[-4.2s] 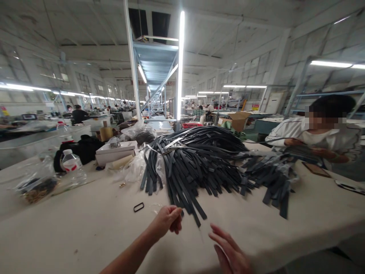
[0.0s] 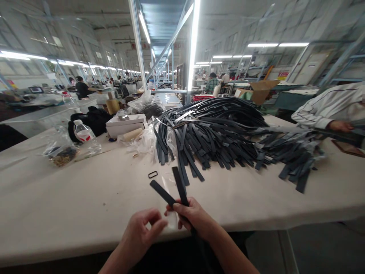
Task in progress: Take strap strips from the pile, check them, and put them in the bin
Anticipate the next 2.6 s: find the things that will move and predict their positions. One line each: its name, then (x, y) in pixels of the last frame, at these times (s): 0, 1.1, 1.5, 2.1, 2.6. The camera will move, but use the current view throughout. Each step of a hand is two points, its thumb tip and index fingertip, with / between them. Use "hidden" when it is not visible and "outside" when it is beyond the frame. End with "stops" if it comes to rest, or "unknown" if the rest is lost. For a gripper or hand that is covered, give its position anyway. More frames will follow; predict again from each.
dark strap strip: (167, 196) (174, 184) (172, 178) (178, 175) (227, 222)
dark strap strip: (182, 194) (183, 181) (182, 177) (192, 179) (258, 237)
clear plastic sleeve: (170, 209) (170, 192) (176, 194) (181, 216) (177, 188)
left hand: (165, 217)/(159, 225) (171, 188)/(170, 190) (177, 198)/(177, 200) (191, 236)/(193, 243) (187, 196)/(185, 202)
right hand: (171, 204)/(167, 211) (176, 184)/(174, 188) (172, 181)/(172, 184) (180, 179)/(178, 181) (240, 234)/(232, 239)

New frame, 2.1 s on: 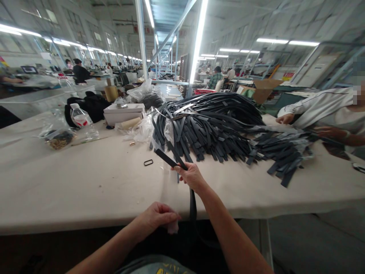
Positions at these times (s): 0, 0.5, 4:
dark strap strip: (172, 164) (213, 206) (129, 196)
dark strap strip: (185, 167) (239, 219) hidden
clear plastic sleeve: (172, 199) (170, 175) (117, 187)
left hand: (180, 216)/(180, 222) (179, 182)/(177, 188) (152, 210)/(161, 214)
right hand: (173, 166)/(172, 169) (223, 216)/(216, 221) unknown

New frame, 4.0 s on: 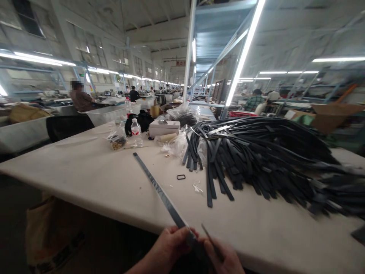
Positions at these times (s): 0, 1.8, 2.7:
dark strap strip: (168, 205) outside hidden
clear plastic sleeve: (160, 193) outside hidden
left hand: (190, 228)/(196, 236) outside unknown

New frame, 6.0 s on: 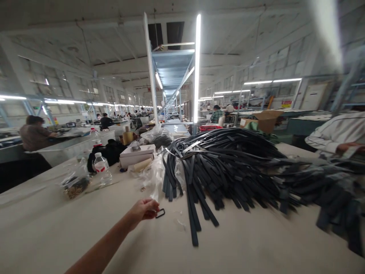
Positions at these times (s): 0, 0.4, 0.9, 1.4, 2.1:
clear plastic sleeve: (154, 181) (174, 228) (183, 234) (180, 238) (186, 240)
left hand: (158, 200)/(157, 206) (194, 263)/(191, 265) (177, 253)/(187, 266) (194, 269)/(195, 273) (201, 272)/outside

